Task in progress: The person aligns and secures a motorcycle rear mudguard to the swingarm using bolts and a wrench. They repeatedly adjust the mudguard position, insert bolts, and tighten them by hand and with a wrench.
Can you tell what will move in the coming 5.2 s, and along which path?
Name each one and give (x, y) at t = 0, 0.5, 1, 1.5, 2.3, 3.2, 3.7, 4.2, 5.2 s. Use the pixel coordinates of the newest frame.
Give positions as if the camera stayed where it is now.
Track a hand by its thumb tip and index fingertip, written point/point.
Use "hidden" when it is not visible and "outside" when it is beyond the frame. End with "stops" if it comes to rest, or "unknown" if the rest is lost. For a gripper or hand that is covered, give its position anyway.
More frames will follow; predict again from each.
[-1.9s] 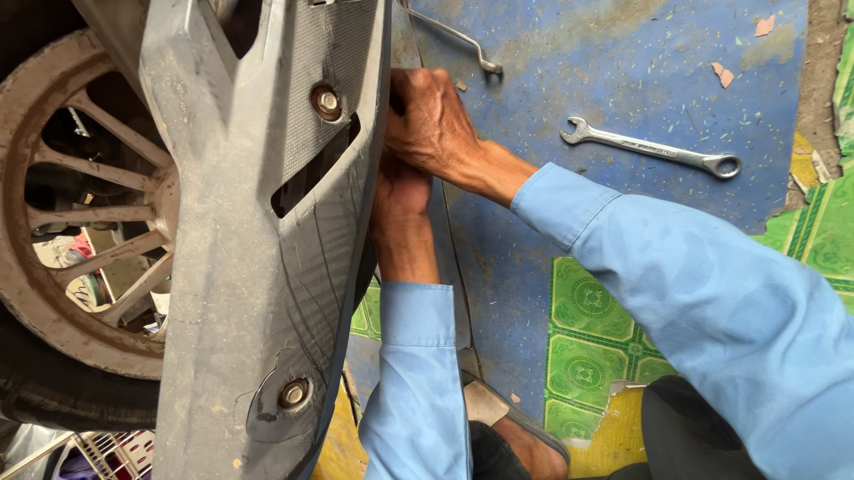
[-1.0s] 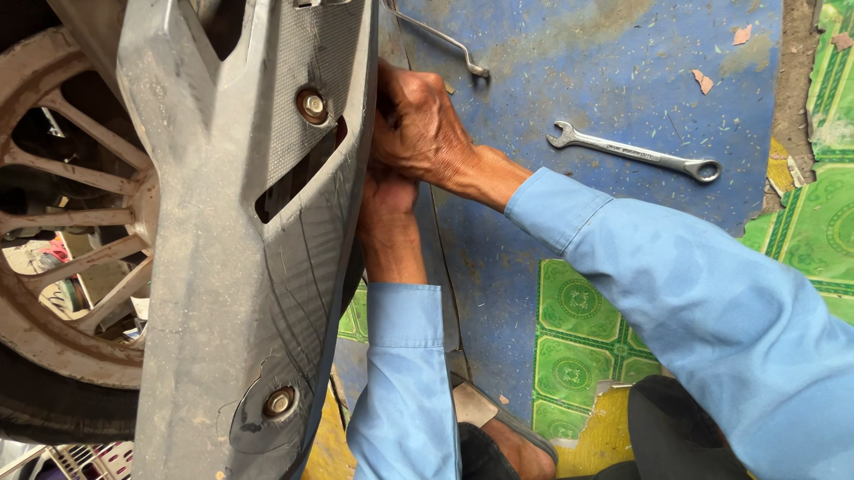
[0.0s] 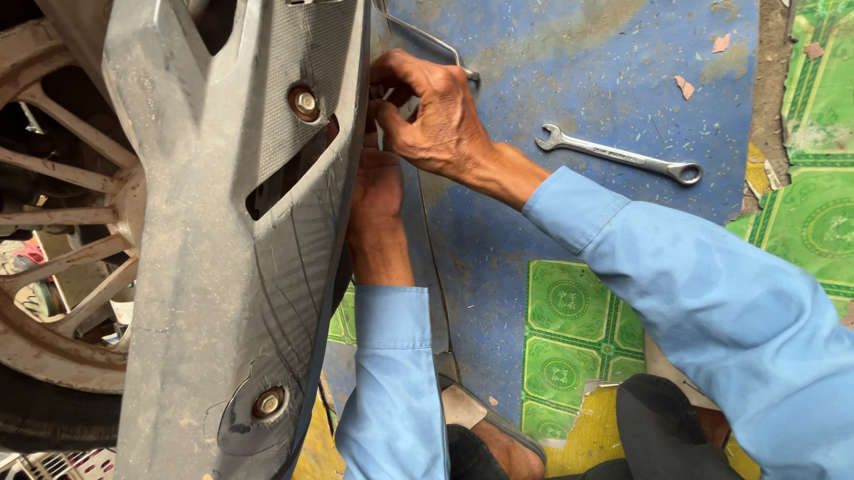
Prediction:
long dark metal bolt: (379, 93) (437, 84) (549, 46) (579, 38) (546, 59) stops
grey motorcycle muffler with guard: (227, 231) (227, 231) (227, 231) (227, 231) (227, 231) (227, 231) (225, 245) (218, 250) (168, 294)
left hand: (323, 126)/(332, 108) (331, 141)/(336, 119) (371, 159)/(378, 142) (383, 202)/(388, 184) (270, 340)/(281, 302) (234, 378)/(248, 323) (175, 449)/(178, 413) (167, 464)/(172, 430) (187, 428)/(229, 367)
right hand: (385, 99)/(370, 81) (458, 85)/(453, 69) (561, 59)/(568, 39) (584, 74)/(590, 48) (288, 347)/(305, 328) (276, 354)/(283, 338) (262, 350)/(260, 364) (256, 353)/(259, 345) (243, 356)/(234, 372)

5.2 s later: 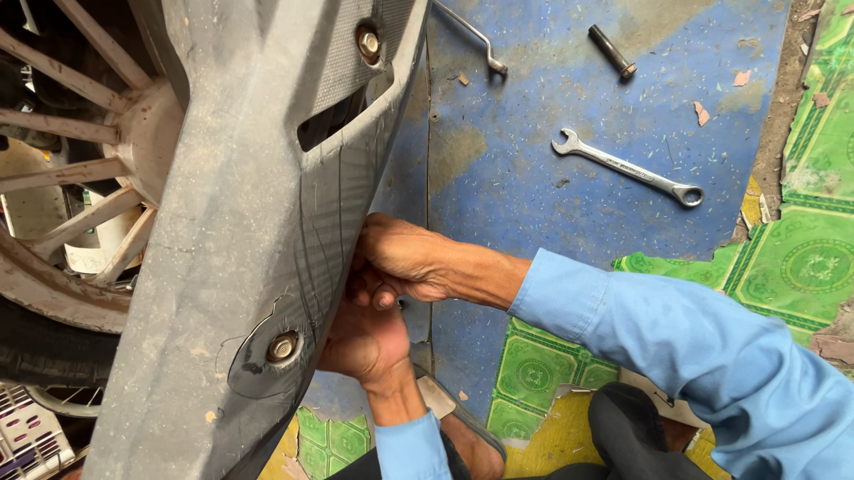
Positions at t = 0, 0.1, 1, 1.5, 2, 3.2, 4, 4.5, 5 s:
grey motorcycle muffler with guard: (266, 180) (266, 180) (266, 180) (266, 180) (266, 180) (266, 180) (235, 163) (209, 146) (218, 150)
left hand: (282, 320)/(330, 265) (288, 322)/(331, 260) (278, 302)/(294, 249) (276, 322)/(311, 263) (243, 318)/(282, 267) outside outside outside outside
right hand: (343, 257)/(330, 273) (343, 251)/(333, 269) (358, 262)/(352, 248) (328, 230)/(315, 264) (317, 224)/(313, 238) (258, 254)/(269, 257) (264, 254)/(286, 234) (254, 244)/(263, 232) (322, 240)/(325, 239)

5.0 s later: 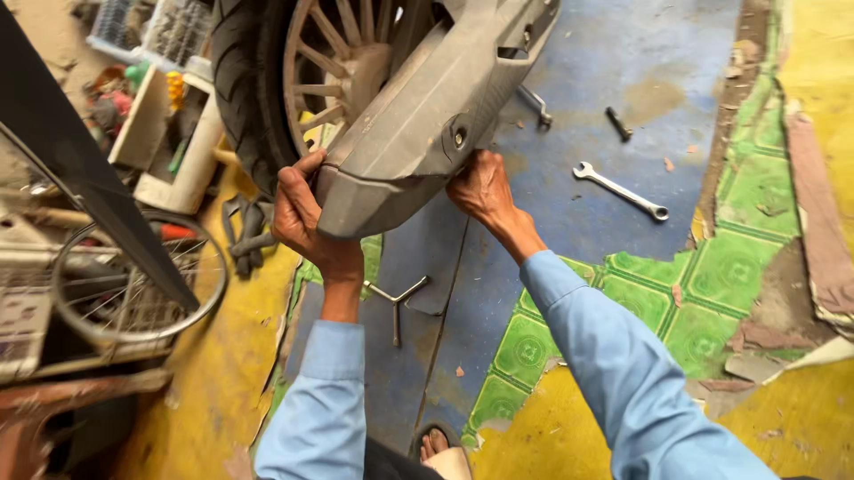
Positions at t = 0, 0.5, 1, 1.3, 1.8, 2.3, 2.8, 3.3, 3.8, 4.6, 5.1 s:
left hand: (288, 175)/(320, 160) (329, 197)/(323, 155) (319, 188)/(328, 152) stops
right hand: (469, 171)/(467, 173) (466, 158)/(459, 171) (446, 156)/(452, 151) (454, 157)/(451, 143) (457, 151)/(451, 167) (450, 156)/(447, 157) (464, 151)/(464, 151) (456, 150)/(451, 164) (459, 158)/(456, 150) (450, 153)/(456, 141) (460, 144)/(451, 163)

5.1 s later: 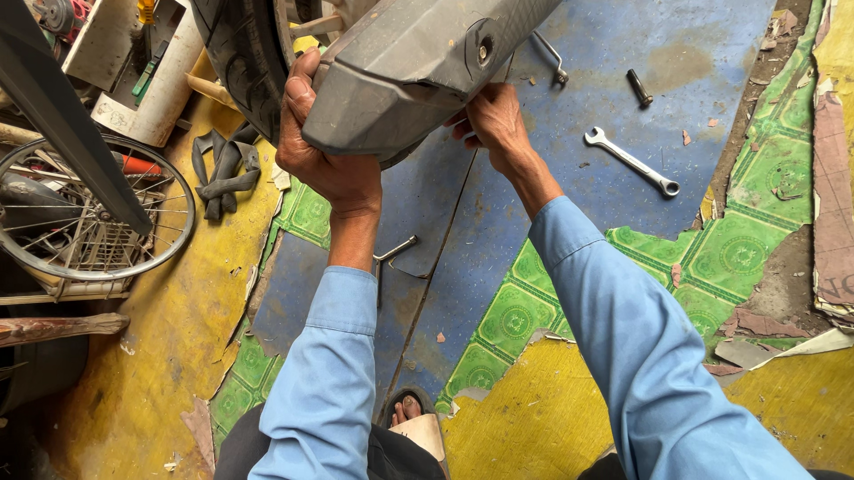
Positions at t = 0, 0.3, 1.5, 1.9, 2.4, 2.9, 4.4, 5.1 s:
right hand: (463, 82)/(451, 105) (460, 90)/(456, 105) (461, 90)/(457, 96) (464, 90)/(455, 103) (463, 95)/(460, 95) (465, 88)/(457, 101) (462, 94)/(462, 86) (459, 91)/(458, 96)

